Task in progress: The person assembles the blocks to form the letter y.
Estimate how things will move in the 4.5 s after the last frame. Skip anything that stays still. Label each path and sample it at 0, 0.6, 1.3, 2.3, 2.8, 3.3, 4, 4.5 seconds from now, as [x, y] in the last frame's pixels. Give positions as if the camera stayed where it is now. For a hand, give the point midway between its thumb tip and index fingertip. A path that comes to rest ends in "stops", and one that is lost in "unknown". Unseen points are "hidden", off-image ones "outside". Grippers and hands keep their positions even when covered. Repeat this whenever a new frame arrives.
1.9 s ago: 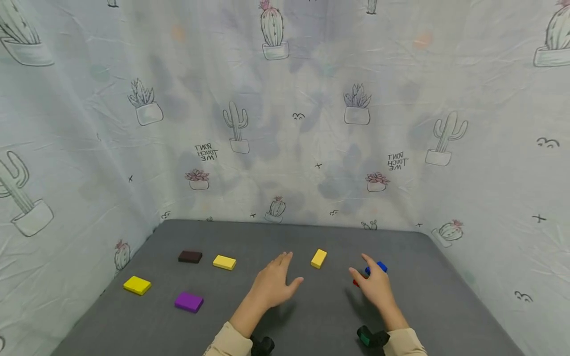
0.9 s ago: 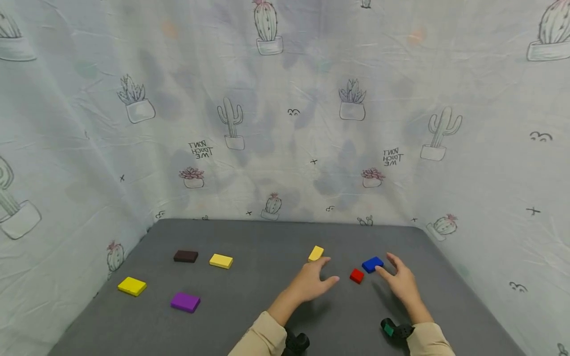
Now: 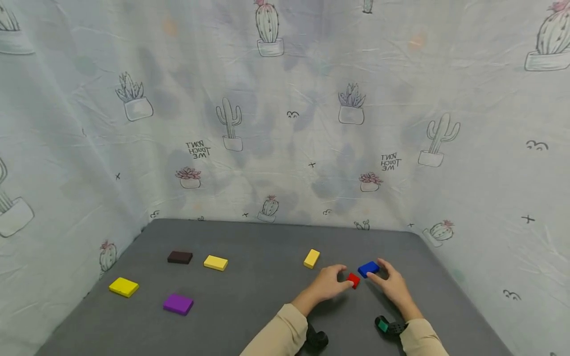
right hand: [372, 269] [370, 268] [368, 268] [369, 267] [370, 267] [369, 267] [363, 267] [356, 267]

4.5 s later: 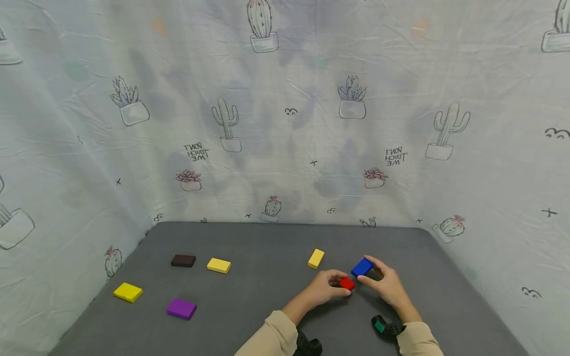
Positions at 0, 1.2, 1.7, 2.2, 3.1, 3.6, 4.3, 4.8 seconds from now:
small red block: [347, 284] [317, 285] [311, 283] [304, 281] [299, 283] stops
blue block: [362, 268] [336, 269] [328, 267] [317, 266] [309, 266] stops
left hand: [349, 287] [318, 289] [311, 286] [304, 284] stops
right hand: [361, 267] [333, 269] [325, 268] [315, 266] [306, 267] [307, 272] [305, 273] [310, 267]

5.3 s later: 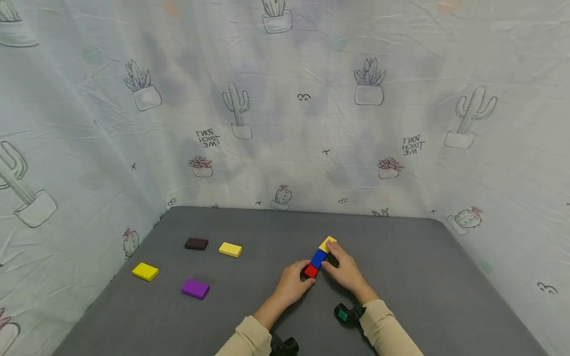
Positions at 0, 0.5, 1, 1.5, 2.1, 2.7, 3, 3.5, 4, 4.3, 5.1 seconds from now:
left hand: [311, 274] [311, 273] [311, 272] [312, 272] [294, 268] [252, 276] [229, 273] [194, 273] [182, 278] [181, 284] [187, 289]

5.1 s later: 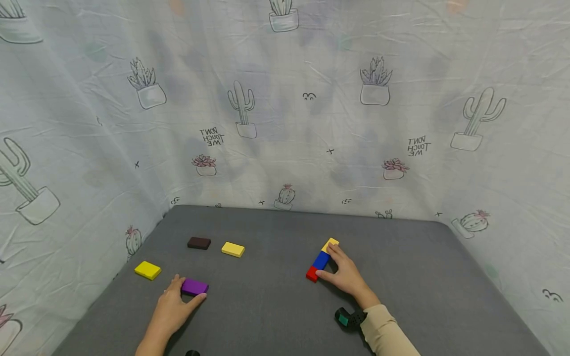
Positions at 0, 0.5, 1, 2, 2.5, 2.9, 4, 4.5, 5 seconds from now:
purple block: [194, 287] [193, 284] [199, 284] [245, 283] [266, 274] [285, 267] [296, 261] stops
left hand: [190, 289] [186, 287] [194, 285] [243, 284] [263, 275] [283, 269] [293, 262] stops

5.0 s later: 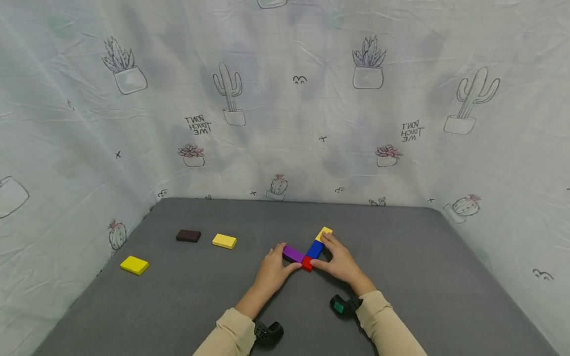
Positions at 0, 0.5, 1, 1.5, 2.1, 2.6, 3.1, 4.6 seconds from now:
pale yellow block: [224, 241] [224, 241] [224, 241] [224, 241] [224, 241] [225, 239] [223, 242] [240, 237]
left hand: [291, 256] [285, 252] [266, 243] [231, 245] [217, 244] [218, 242] [218, 244] [236, 240]

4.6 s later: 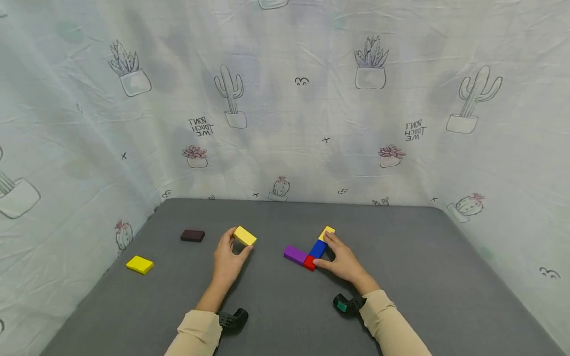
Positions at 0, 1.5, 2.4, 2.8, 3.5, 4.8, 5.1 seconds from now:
pale yellow block: [244, 236] [277, 240] [278, 243] stops
left hand: [239, 239] [272, 241] [273, 246] [272, 247] [270, 247] [187, 249] [153, 256]

